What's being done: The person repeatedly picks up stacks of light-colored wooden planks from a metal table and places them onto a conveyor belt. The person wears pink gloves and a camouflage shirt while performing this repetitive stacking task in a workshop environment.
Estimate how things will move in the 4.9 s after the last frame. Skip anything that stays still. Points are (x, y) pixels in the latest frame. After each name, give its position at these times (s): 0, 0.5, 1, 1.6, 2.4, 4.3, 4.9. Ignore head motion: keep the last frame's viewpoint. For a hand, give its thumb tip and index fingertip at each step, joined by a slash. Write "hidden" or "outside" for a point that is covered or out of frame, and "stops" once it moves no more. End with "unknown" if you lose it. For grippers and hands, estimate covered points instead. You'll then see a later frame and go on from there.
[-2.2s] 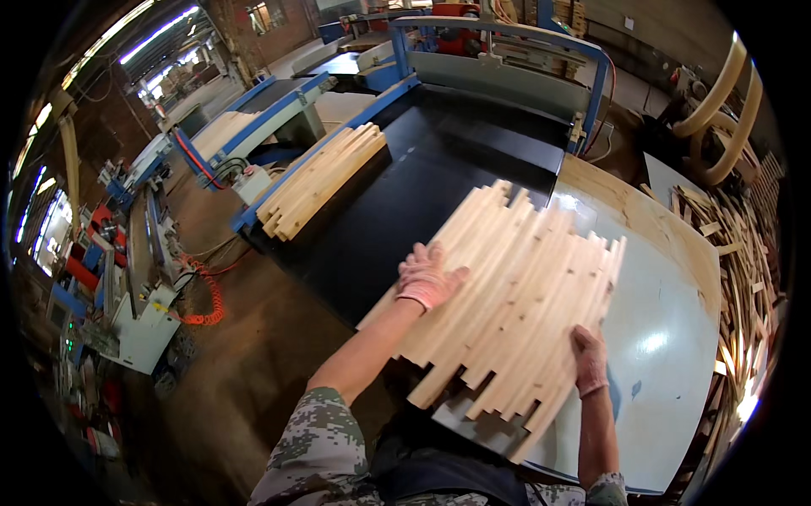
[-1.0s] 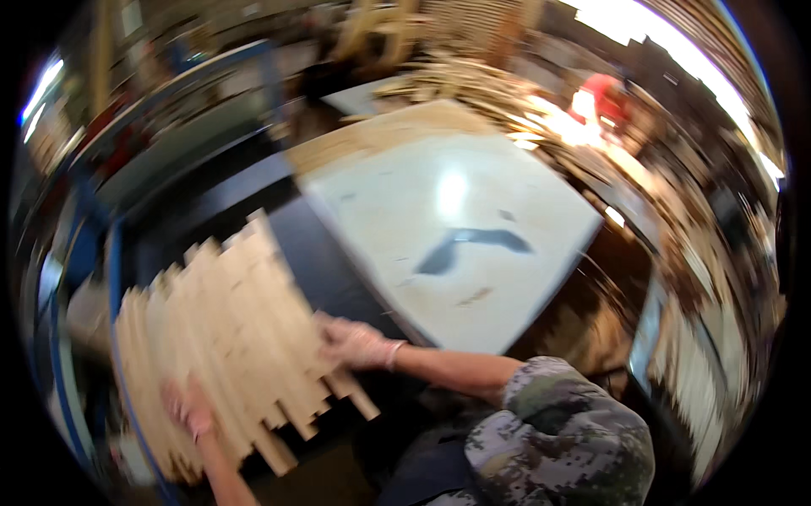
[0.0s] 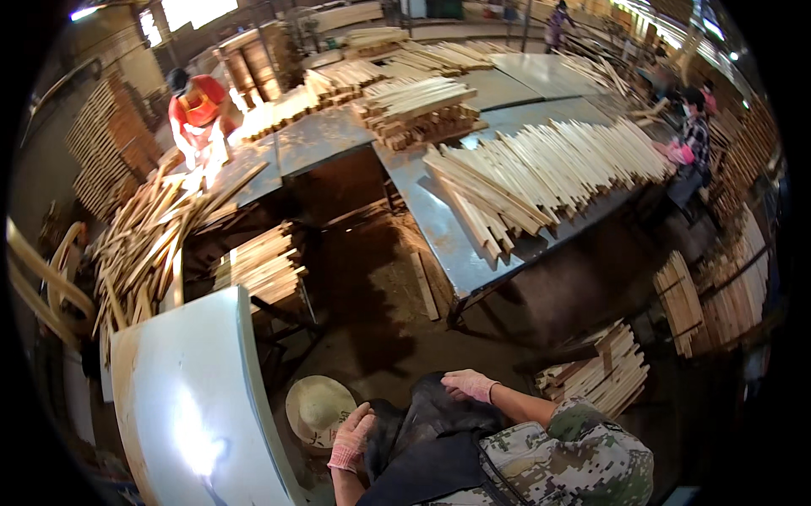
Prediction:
small bundle of wooden strips: (488, 192) (488, 192) (488, 192) (478, 199) (480, 198) (630, 404) (619, 403)
left hand: (370, 416)/(366, 405) (356, 310)/(352, 308) (400, 260)/(401, 262) (516, 239)/(516, 253) (518, 237)/(499, 249) (414, 339)/(414, 345) (418, 334)/(416, 334)
right hand: (444, 380)/(443, 384) (476, 360)/(479, 368) (484, 263)/(499, 258) (525, 223)/(533, 206) (519, 235)/(518, 235) (605, 418)/(625, 424) (598, 416)/(603, 422)

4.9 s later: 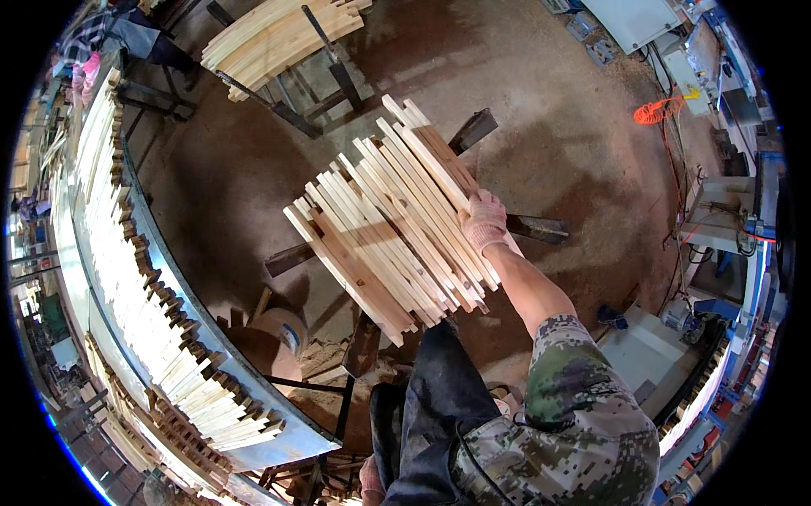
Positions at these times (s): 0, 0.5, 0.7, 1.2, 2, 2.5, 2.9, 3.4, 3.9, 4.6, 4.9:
small bundle of wooden strips: (441, 171) (453, 184) (453, 184) (453, 184) hidden hidden hidden hidden hidden hidden hidden
batch of light wooden planks: (203, 386) (203, 386) (203, 386) (203, 386) (203, 386) (224, 419) (229, 419) (263, 433) outside outside outside
left hand: (385, 459)/(385, 454) (391, 460)/(390, 453) (403, 460)/(401, 453) (384, 454)/(390, 451) (284, 442)/(287, 443) (274, 446)/(272, 448) (260, 447)/(264, 445) (290, 462)/(294, 454) outside outside/(560, 503) outside/(589, 496)
right hand: (461, 213)/(472, 194) (351, 280)/(368, 267) (357, 283)/(371, 277) (447, 353)/(457, 347) (202, 346)/(186, 324) (197, 369)/(184, 354) (207, 373)/(204, 355) (232, 393)/(233, 375) (276, 503)/(278, 491) outside outside

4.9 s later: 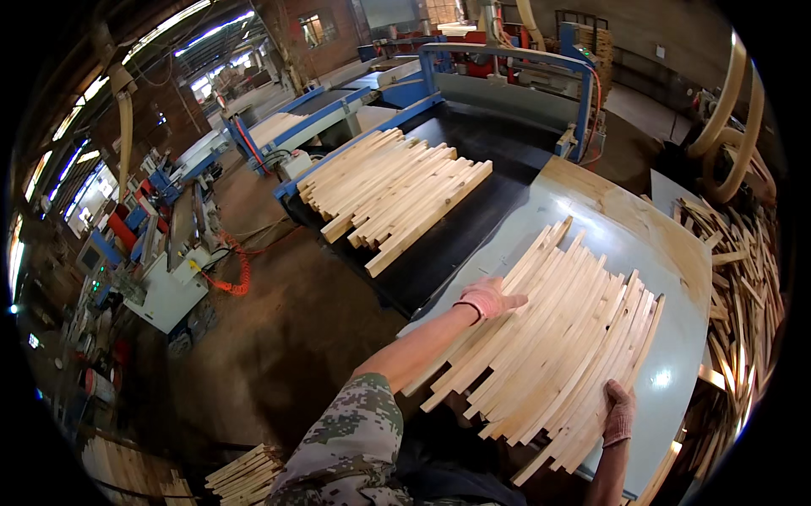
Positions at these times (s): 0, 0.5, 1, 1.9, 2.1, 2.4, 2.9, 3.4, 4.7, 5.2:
batch of light wooden planks: (558, 348) (519, 287) (481, 264) (494, 259) (455, 231) (455, 231) (455, 231) (431, 221) (292, 138) (292, 138)
narrow batch of wooden planks: hidden hidden hidden (508, 229) (520, 234) (533, 238) (333, 149) stops
left hand: (522, 305)/(497, 279) (495, 256)/(471, 231) (464, 234)/(446, 213) (489, 255)/(480, 252) (497, 270)/(486, 266) (509, 298)/(506, 286) (426, 263)/(439, 254) (332, 214)/(341, 213) (304, 168)/(289, 156) (308, 169)/(298, 154)
right hand: (612, 384)/(618, 373) (596, 314)/(585, 314) (568, 294)/(557, 296) (552, 305)/(576, 304) (558, 315)/(581, 315) (584, 334)/(601, 334) (503, 255)/(529, 242) (524, 258)/(529, 262) (545, 280)/(563, 261) (541, 282)/(566, 271)

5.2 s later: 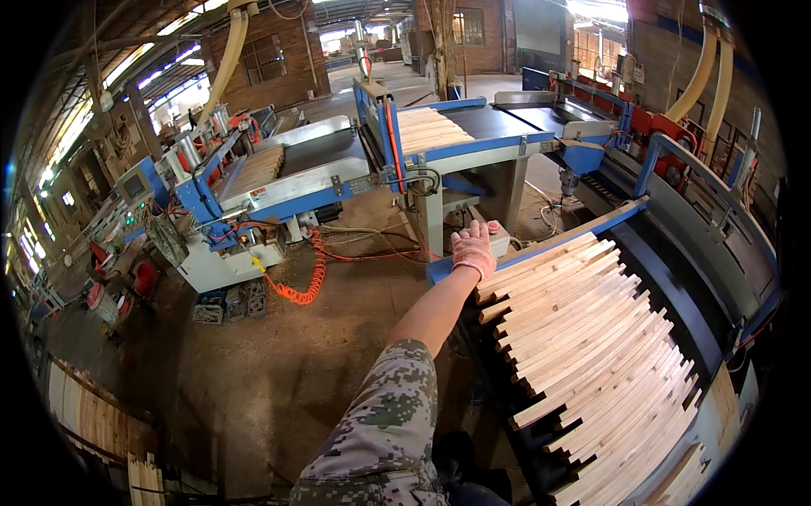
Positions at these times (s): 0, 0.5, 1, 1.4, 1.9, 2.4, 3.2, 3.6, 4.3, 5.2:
narrow batch of wooden planks: (678, 481) (678, 481) outside hidden outside outside hidden hidden hidden hidden
left hand: (491, 257)/(482, 223) (488, 320)/(492, 312) (462, 482)/(466, 489) outside unknown
right hand: outside/(665, 501) outside outside outside unknown

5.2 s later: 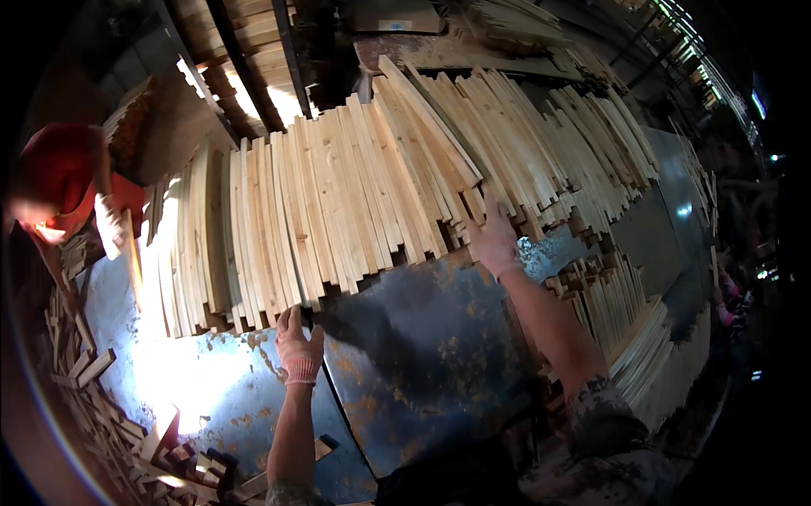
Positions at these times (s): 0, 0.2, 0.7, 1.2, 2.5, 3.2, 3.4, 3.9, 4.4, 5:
single wooden strip: (428, 120) (427, 114) (444, 185) (574, 288) hidden hidden hidden hidden hidden hidden
batch of light wooden planks: (336, 202) (336, 202) (336, 202) (336, 202) (336, 202) (310, 222) (307, 225) (319, 285) (373, 389) (380, 388)
single wooden plank: (277, 476) (277, 476) (277, 476) (277, 476) (277, 476) (277, 476) (277, 476) (277, 476) (277, 476) (284, 505)
left hand: (318, 328)/(296, 307) (321, 330)/(296, 310) (313, 318)/(296, 304) (536, 375)/(536, 338) (283, 328)/(248, 326) (285, 322)/(252, 321) (284, 321)/(255, 320) (311, 380)/(279, 378) (392, 472)/(356, 476) (346, 486)/(312, 496)
right hand: (473, 226)/(487, 201) (469, 184)/(482, 160) (439, 270)/(441, 272) (487, 420)/(495, 393) (388, 294)/(404, 249) (377, 277)/(396, 231) (378, 275)/(394, 229) (403, 326)/(414, 284) (463, 418)/(477, 382) (468, 426)/(478, 387)

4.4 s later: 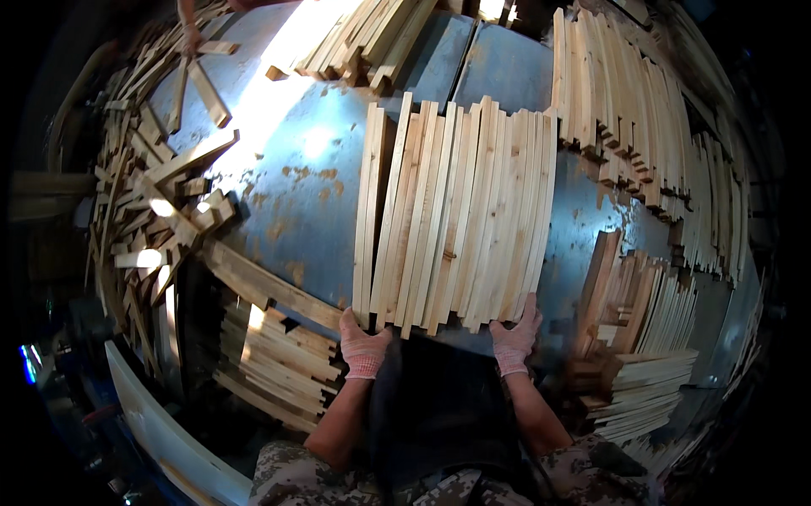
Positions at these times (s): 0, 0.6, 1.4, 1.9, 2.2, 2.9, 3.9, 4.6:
batch of light wooden planks: (456, 215) (454, 220) (465, 227) (460, 237) (449, 237) (455, 288) (274, 406) (243, 437)
single wooden plank: (272, 287) (258, 277) (342, 243) (348, 235) (359, 224) (364, 280) (270, 473) (246, 478)
left hand: (389, 327)/(351, 308) (332, 312)/(288, 300) (330, 313)/(339, 290) (339, 261)/(333, 237) (366, 241)/(345, 215) (382, 312)/(376, 291) outside/(265, 502) outside/(237, 495)
right hand: (496, 321)/(535, 292) (492, 333)/(531, 298) (533, 301)/(559, 274) (553, 243)/(568, 233) (538, 246)/(553, 230) (527, 315)/(529, 301) (289, 445)/(272, 411) (223, 467)/(221, 461)

